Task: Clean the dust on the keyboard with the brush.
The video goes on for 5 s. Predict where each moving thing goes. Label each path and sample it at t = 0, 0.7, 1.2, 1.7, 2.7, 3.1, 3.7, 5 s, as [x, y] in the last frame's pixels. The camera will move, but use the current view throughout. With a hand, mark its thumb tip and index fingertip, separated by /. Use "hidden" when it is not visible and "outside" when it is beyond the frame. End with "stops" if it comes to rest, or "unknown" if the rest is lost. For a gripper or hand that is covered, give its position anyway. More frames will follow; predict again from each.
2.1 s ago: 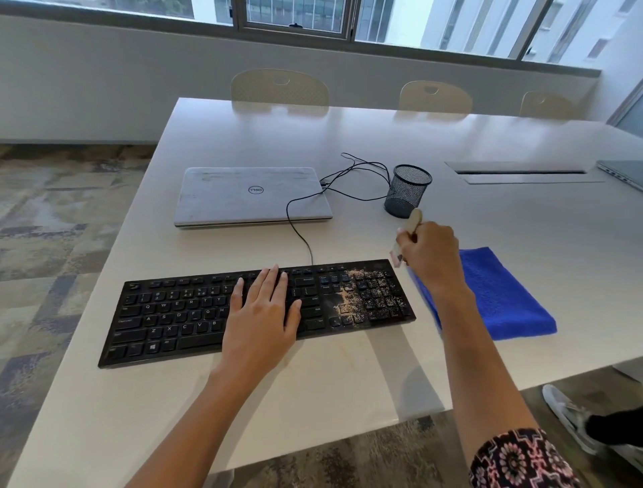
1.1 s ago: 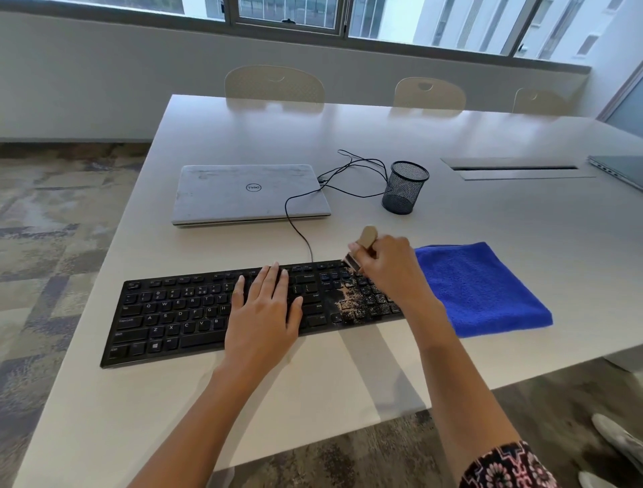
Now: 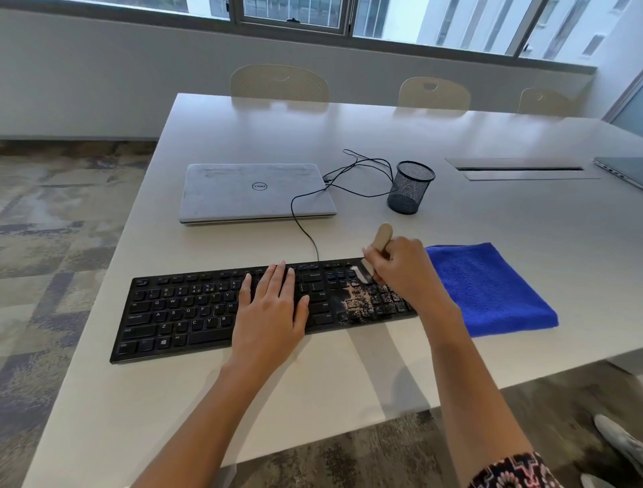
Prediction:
small wooden-handled paintbrush: [374, 254] [369, 247] [388, 246] [368, 244] [367, 253] [371, 267] [365, 259] [374, 274]
right hand: [364, 248]/[376, 271] [361, 251]/[362, 253] [382, 243]/[385, 256] [359, 245]/[359, 247] [357, 257]/[358, 263] [362, 270]/[361, 277] [353, 266]/[352, 272] [364, 276]/[361, 282]

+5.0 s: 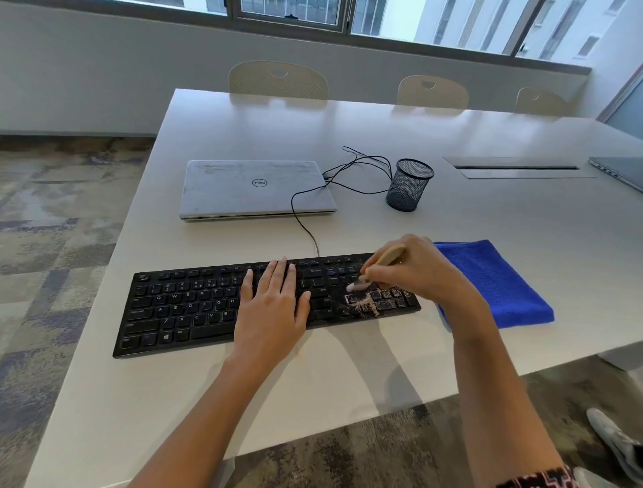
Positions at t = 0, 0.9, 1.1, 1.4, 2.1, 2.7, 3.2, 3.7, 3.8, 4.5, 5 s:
small wooden-handled paintbrush: [376, 270] [383, 270] [392, 286] [384, 270] [380, 283] [355, 275] [351, 284] [357, 276] [362, 285] [383, 286] [388, 287]
right hand: [366, 272]/[363, 277] [377, 265]/[390, 282] [382, 280]/[397, 295] [375, 259]/[396, 283] [374, 273]/[389, 302] [343, 271]/[354, 290] [335, 290]/[331, 293] [347, 272]/[355, 291] [351, 280]/[362, 298] [372, 288]/[368, 290] [384, 281]/[401, 297]

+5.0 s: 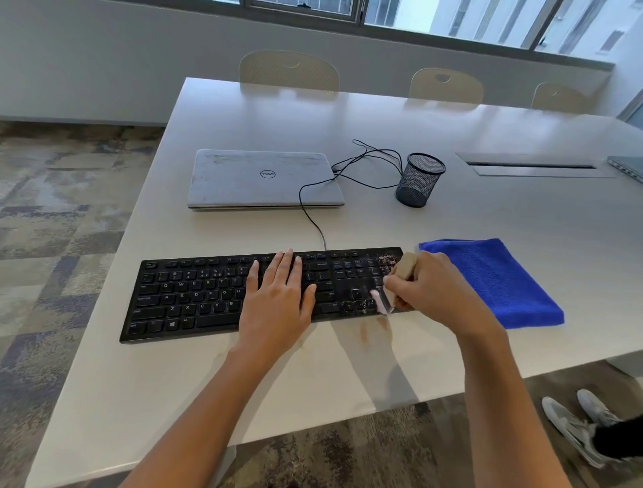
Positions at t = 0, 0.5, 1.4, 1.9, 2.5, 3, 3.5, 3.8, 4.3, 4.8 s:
small wooden-handled paintbrush: [395, 283] [396, 281] [382, 279] [384, 283] [395, 268] [385, 263] [376, 267] [379, 265] [370, 267] [365, 264]
right hand: [391, 277]/[408, 294] [386, 275]/[398, 295] [373, 269]/[374, 288] [378, 269]/[378, 285] [384, 271]/[386, 266] [377, 263]/[379, 261] [363, 259]/[359, 253] [366, 262]/[362, 255] [361, 266]/[356, 263] [354, 263]/[350, 261]

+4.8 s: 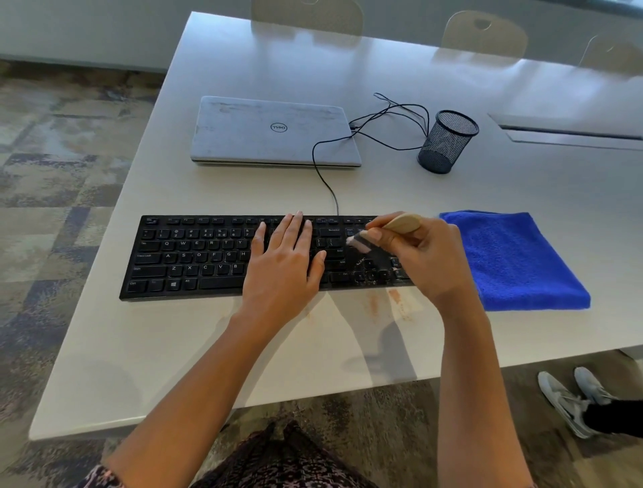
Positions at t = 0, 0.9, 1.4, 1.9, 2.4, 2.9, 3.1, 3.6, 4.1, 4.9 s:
small wooden-handled paintbrush: [383, 232] [372, 227] [359, 208] [368, 222] [378, 218] [409, 218] [377, 226] [367, 232] [373, 230] [394, 218]
right hand: [370, 231]/[366, 228] [364, 224]/[363, 225] [349, 199]/[354, 214] [359, 218]/[359, 221] [369, 211]/[366, 213] [400, 203]/[399, 215] [368, 216]/[367, 220] [356, 234]/[352, 237] [360, 232]/[356, 234] [378, 218]/[375, 221]

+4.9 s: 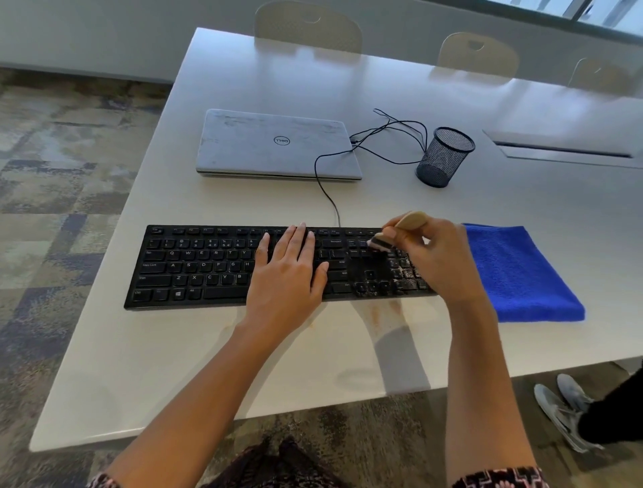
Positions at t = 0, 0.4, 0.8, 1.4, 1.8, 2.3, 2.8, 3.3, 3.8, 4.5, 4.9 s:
small wooden-handled paintbrush: [396, 231] [404, 226] [400, 221] [372, 218] [387, 212] [357, 215] [359, 214] [397, 217] [363, 234] [371, 228] [375, 238]
right hand: [380, 231]/[378, 233] [388, 223]/[385, 224] [388, 217]/[386, 219] [365, 210]/[363, 220] [378, 198]/[379, 222] [348, 206]/[346, 211] [346, 214]/[344, 217] [386, 211]/[384, 213] [355, 229]/[355, 236] [363, 220]/[361, 225] [368, 231]/[368, 234]

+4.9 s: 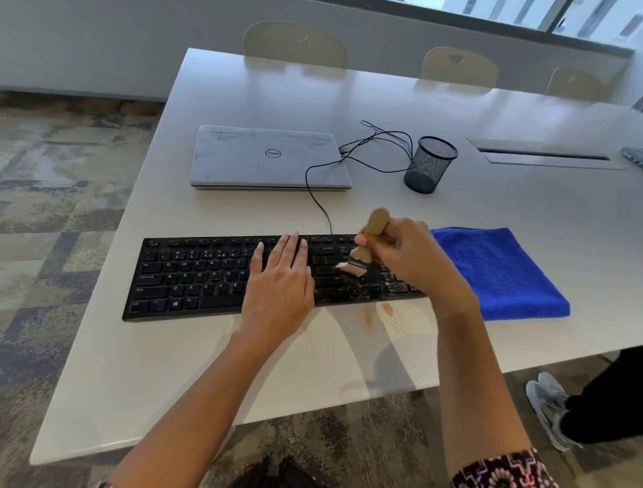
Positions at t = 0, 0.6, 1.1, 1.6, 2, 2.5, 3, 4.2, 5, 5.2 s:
small wooden-handled paintbrush: [365, 242] [378, 241] [367, 248] [374, 235] [372, 266] [365, 268] [374, 259] [369, 266] [407, 255] [377, 265]
right hand: [357, 236]/[357, 239] [374, 228]/[370, 241] [357, 243]/[354, 248] [368, 231]/[364, 236] [361, 259]/[360, 267] [357, 261]/[359, 271] [364, 253]/[361, 258] [359, 258]/[360, 276] [404, 249]/[399, 245] [373, 261]/[366, 262]

